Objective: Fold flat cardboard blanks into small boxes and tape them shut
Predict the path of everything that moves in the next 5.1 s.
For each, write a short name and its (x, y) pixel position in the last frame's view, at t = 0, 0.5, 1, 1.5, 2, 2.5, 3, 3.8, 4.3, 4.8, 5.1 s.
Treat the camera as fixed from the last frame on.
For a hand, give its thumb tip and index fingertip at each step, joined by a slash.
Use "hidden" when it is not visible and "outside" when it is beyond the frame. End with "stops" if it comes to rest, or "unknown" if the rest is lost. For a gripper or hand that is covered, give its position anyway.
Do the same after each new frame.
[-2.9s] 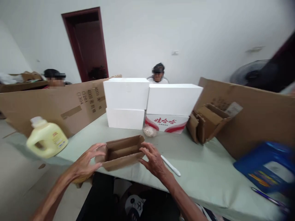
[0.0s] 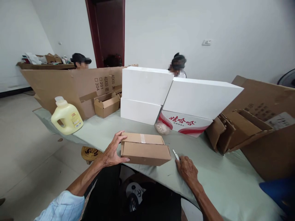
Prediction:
white utility knife: (176, 155) (172, 147) (155, 151) (152, 147) (151, 145) (155, 148) (159, 150) (177, 161) (181, 167) (187, 177) (187, 177)
left hand: (128, 160)/(127, 137) (128, 159)/(126, 140) (129, 161)/(128, 145) (128, 161)/(127, 145) (128, 161)/(128, 146) (129, 163)/(129, 147) (129, 163)/(129, 147) (128, 151)/(128, 141) (133, 146)/(135, 139) (138, 145)/(142, 144) (144, 147)/(145, 147)
right hand: (177, 159)/(177, 162) (171, 149)/(167, 146) (158, 152)/(155, 152) (157, 147)/(158, 149) (159, 144)/(163, 150) (164, 147)/(165, 153) (169, 149)/(170, 155) (182, 163)/(178, 162) (161, 153)/(159, 146) (154, 153)/(154, 146) (154, 153)/(153, 147)

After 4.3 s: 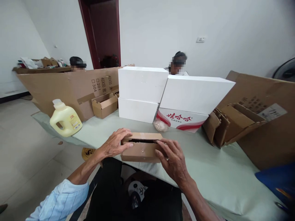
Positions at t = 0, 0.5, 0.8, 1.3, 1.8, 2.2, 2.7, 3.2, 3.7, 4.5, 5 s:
small brown cardboard box: (142, 148) (143, 148) (145, 148) (146, 148) (145, 148) (145, 150) (137, 150) (138, 156) (137, 155) (136, 199) (136, 199)
white utility knife: (179, 161) (183, 170) stops
left hand: (132, 143)/(133, 137) (136, 142)/(140, 141) (142, 144)/(144, 144) (143, 143)/(143, 147) (143, 146)/(142, 151) (141, 156)/(139, 161) (140, 180)/(139, 186) (131, 142)/(129, 144) (142, 138)/(138, 141) (141, 145)/(139, 149) (143, 150)/(142, 153)
right hand: (159, 149)/(157, 142) (152, 149)/(152, 143) (152, 149)/(151, 143) (152, 149)/(152, 142) (151, 149)/(152, 138) (150, 153)/(152, 141) (149, 154)/(151, 140) (150, 162)/(151, 150) (150, 160)/(152, 147) (141, 156)/(140, 153) (143, 157)/(144, 162)

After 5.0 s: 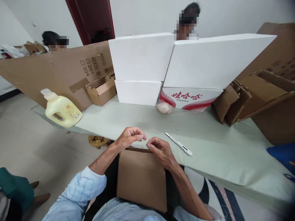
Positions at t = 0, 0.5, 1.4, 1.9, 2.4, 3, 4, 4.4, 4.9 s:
small brown cardboard box: (142, 179) (147, 180) (146, 140) (145, 137) (151, 132) (147, 126) (148, 120) (147, 121) (145, 121)
left hand: (146, 136)/(144, 139) (141, 141)/(138, 143) (120, 141)/(119, 144) (131, 119)/(129, 123) (143, 112)/(141, 117) (147, 108)/(144, 112) (154, 101)/(149, 104) (160, 106)/(153, 107) (155, 109)/(152, 110)
right hand: (146, 142)/(148, 147) (163, 173)/(166, 159) (156, 123)/(160, 127) (155, 118)/(163, 123) (163, 107)/(165, 108) (153, 132)/(156, 135) (159, 118)/(161, 115) (157, 117)/(160, 110) (157, 117)/(156, 111)

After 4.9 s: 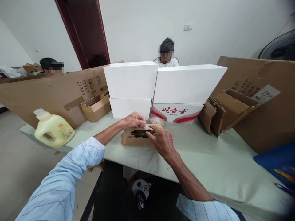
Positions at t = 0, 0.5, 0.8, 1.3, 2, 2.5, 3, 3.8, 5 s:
small brown cardboard box: (137, 137) (137, 137) (137, 137) (138, 137) (136, 142) (137, 142) (135, 143) (137, 141) (143, 150)
left hand: (146, 125)/(143, 126) (143, 125)/(142, 126) (143, 125)/(144, 123) (144, 129)/(146, 130) (140, 130)/(141, 134) (138, 133)/(140, 138) (137, 131)/(137, 133) (137, 118)/(131, 119) (162, 118)/(163, 120)
right hand: (149, 132)/(147, 126) (149, 132)/(147, 128) (149, 132)/(147, 128) (150, 132)/(148, 128) (146, 148)/(145, 132) (144, 148)/(144, 132) (144, 150)/(142, 135) (142, 152)/(141, 141) (140, 165)/(139, 153)

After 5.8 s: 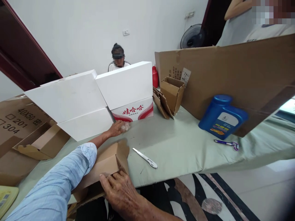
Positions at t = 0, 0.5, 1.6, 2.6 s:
small brown cardboard box: (104, 170) (98, 168) (96, 157) (89, 169)
right hand: (105, 187)/(100, 177) (107, 183)/(102, 170) (104, 150)/(108, 145) (92, 168)/(109, 161)

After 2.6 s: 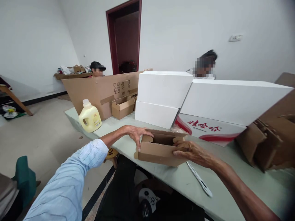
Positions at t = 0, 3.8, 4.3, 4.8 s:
small brown cardboard box: (160, 149) outside (278, 146) (287, 153)
right hand: (172, 151)/(181, 157) outside/(293, 167) (269, 162)/(280, 164) (282, 172)/(281, 173)

